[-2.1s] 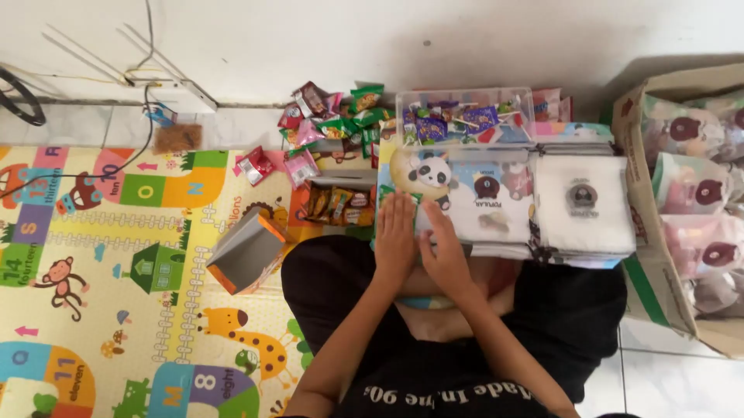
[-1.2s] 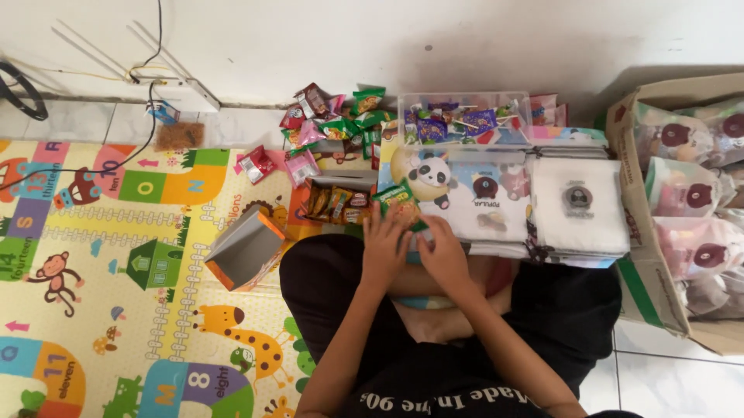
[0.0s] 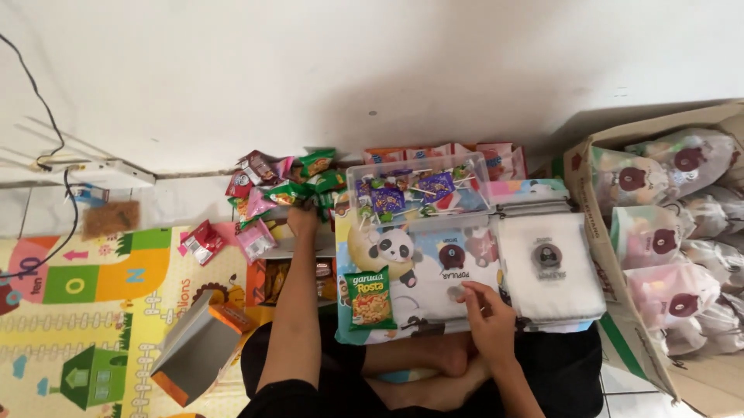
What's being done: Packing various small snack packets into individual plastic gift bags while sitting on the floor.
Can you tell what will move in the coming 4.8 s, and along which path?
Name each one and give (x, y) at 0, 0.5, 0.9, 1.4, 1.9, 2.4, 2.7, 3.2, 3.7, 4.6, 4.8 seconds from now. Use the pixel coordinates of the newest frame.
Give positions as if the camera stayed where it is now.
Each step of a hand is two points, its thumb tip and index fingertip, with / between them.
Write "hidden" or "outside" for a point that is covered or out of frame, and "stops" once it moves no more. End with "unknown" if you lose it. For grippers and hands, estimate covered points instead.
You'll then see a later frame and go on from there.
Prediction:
green Garuda Rosta snack packet: (370, 298) (370, 298) (370, 298) (370, 298) (370, 298) (369, 310) (364, 325) (355, 350) (353, 399) stops
brown Hello Panda packet: hidden (301, 228) (377, 312) (419, 270) (371, 233) (372, 244) (365, 250) stops
left hand: (312, 205)/(309, 201) (289, 237)/(288, 228) (388, 322)/(381, 288) (343, 309)/(343, 290) (351, 320)/(350, 304) (395, 318)/(376, 293) (397, 319)/(373, 294) (386, 320)/(366, 298) (385, 322)/(359, 299) (313, 270)/(292, 263) (309, 279)/(295, 261)
right hand: (466, 295)/(463, 285) (448, 303)/(444, 292) (405, 323)/(407, 292) (417, 278)/(425, 267) (369, 239)/(380, 228) (382, 257)/(388, 237) (381, 258)/(377, 249) (379, 274)/(376, 260) (399, 285)/(392, 270) (426, 286)/(422, 277) (425, 288)/(420, 278)

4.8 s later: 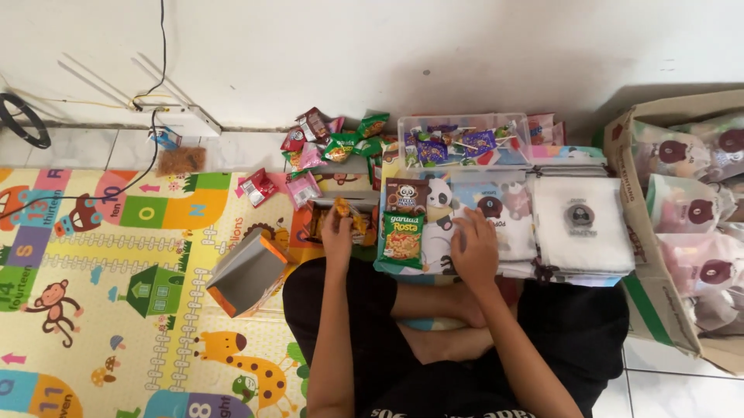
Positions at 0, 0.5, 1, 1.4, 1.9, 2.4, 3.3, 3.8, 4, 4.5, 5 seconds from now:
orange wafer packet: (342, 209) (422, 234) (442, 220) (432, 180) (437, 172) (438, 172) (406, 174) stops
left hand: (350, 218)/(337, 204) (409, 242)/(401, 215) (417, 243)/(405, 217) (426, 224)/(412, 199) (422, 213)/(414, 196) (427, 218)/(417, 194) (431, 224)/(416, 198) (410, 240)/(395, 218) (415, 237)/(393, 219) (382, 225)/(365, 215) (333, 238)/(333, 232)
right hand: (457, 230)/(453, 221) (448, 244)/(444, 230) (448, 238)/(458, 224) (433, 184)/(438, 173) (440, 177)/(448, 166) (446, 179)/(453, 168) (436, 184)/(442, 173) (478, 241)/(472, 234) (475, 242)/(467, 235) (475, 241)/(464, 237) (485, 147)/(480, 143)

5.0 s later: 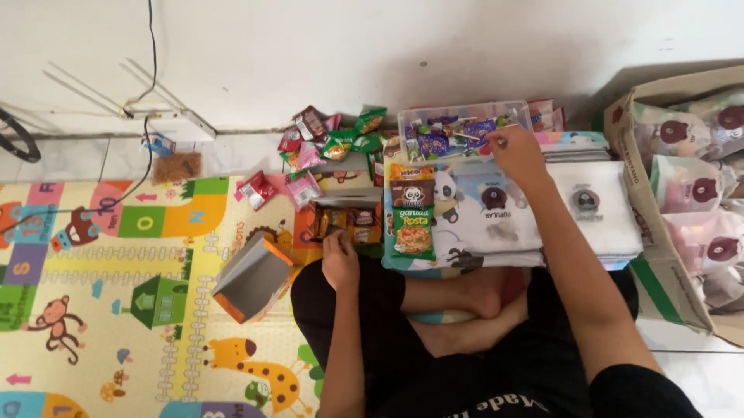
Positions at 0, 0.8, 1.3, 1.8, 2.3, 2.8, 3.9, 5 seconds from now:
green Garuda Rosta snack packet: (413, 233) (413, 233) (413, 233) (413, 233) (413, 233) (385, 241) (528, 278) (527, 267)
red lollipop in clear wrapper: hidden hidden (491, 147) (443, 223) (454, 221) stops
left hand: (342, 240)/(342, 234) (346, 240)/(348, 239) (347, 240)/(349, 239) (348, 241)/(351, 240) (379, 250)/(375, 242) (398, 253)/(373, 243) (500, 257)/(506, 244) (516, 248)/(509, 248)
right hand: (493, 141)/(487, 138) (472, 154)/(480, 153) (501, 152)/(497, 144) (448, 223)/(440, 224) (498, 248)/(501, 232) (526, 266)/(520, 258) (539, 295)/(548, 285) (537, 277)/(533, 275)

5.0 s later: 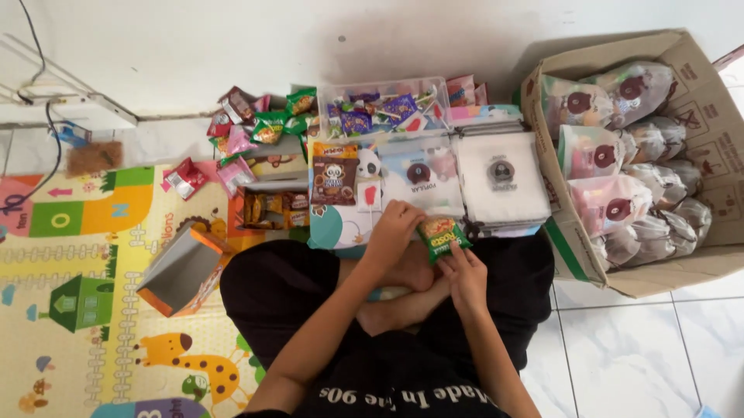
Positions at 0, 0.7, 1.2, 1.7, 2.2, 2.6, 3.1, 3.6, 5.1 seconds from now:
green Garuda Rosta snack packet: (442, 236) (427, 208) (420, 208) (416, 209) (431, 202) (423, 193) (430, 184) stops
brown Hello Panda packet: (334, 181) (334, 181) (334, 181) (334, 181) (334, 181) (334, 181) (334, 181) (334, 181) (440, 257)
frosted gift bag with bear print: (422, 186) (426, 201) (415, 216) (425, 229) (429, 228) (419, 209) (419, 205) (422, 198) (426, 195)
left hand: (425, 218)/(420, 218) (437, 246)/(430, 246) (402, 224)/(380, 208) (413, 243)/(401, 240) (418, 243)/(405, 247) (392, 213)/(379, 205) (414, 254)/(410, 226) (382, 222)/(360, 196) (418, 241)/(425, 231)
right hand: (451, 244)/(451, 243) (454, 238)/(451, 232) (451, 245)/(451, 234) (446, 249)/(452, 229) (441, 250)/(452, 220) (439, 256)/(452, 219) (440, 254)/(441, 228) (439, 258)/(426, 249) (452, 262)/(456, 254)

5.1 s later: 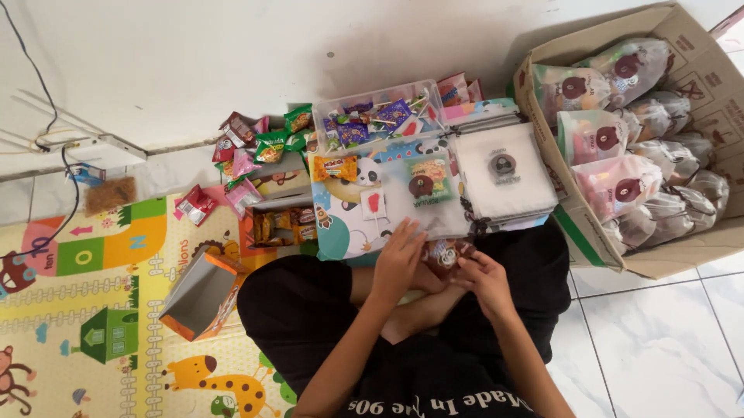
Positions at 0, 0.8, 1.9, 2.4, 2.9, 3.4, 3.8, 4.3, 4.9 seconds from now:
brown Hello Panda packet: (446, 257) (421, 220) (402, 202) (399, 200) (396, 199) (392, 186) stops
left hand: (420, 243)/(426, 232) (425, 249)/(431, 232) (437, 258)/(432, 208) (429, 252)/(442, 223) (422, 253)/(437, 224) (386, 239)/(399, 211) (388, 236)/(402, 216) (388, 242)/(398, 220) (419, 245)/(404, 228)
right hand: (459, 260)/(462, 252) (432, 236)/(433, 224) (451, 220)/(433, 215) (445, 215)/(422, 211) (442, 225)/(428, 222) (434, 255)/(427, 264) (394, 202)/(402, 169) (390, 204)/(397, 170) (375, 202)/(360, 194)

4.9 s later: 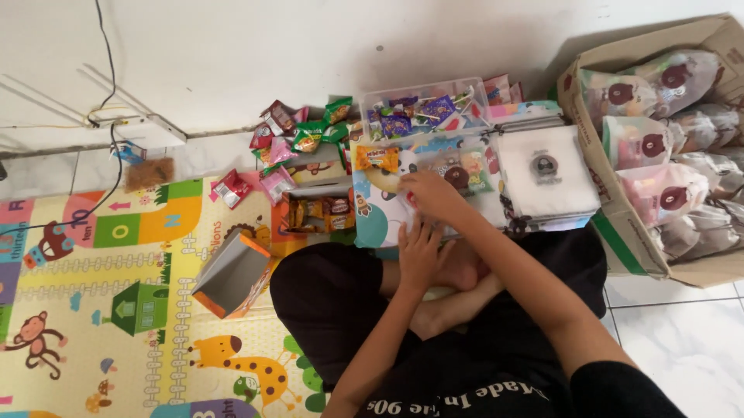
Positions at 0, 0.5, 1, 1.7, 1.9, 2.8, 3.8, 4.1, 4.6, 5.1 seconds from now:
brown Hello Panda packet: (439, 171) (439, 171) (439, 171) (439, 171) (439, 171) (442, 186) (436, 187) (437, 177) stops
orange wafer packet: (377, 158) (377, 158) (377, 158) (377, 158) (377, 158) (377, 158) (377, 158) (377, 158) (379, 157) (371, 207)
red lollipop in clear wrapper: (410, 199) (418, 179) (475, 252) (490, 247) (501, 246) (476, 198) (466, 184) (470, 178) stops
left hand: (456, 240)/(443, 222) (450, 235)/(446, 213) (442, 235)/(446, 212) (460, 235)/(464, 221) (464, 233)/(472, 224) (471, 237)/(480, 229) (456, 237)/(464, 223) (432, 226)/(434, 205) (379, 152)/(335, 156) (377, 204)/(350, 189)
right hand: (412, 196)/(398, 187) (421, 172)/(421, 171) (487, 258)/(491, 246) (504, 253)/(506, 245) (515, 253)/(516, 245) (490, 220)/(487, 213) (486, 235)/(494, 233) (495, 219)/(493, 219) (473, 254)/(459, 250) (469, 259)/(458, 255)

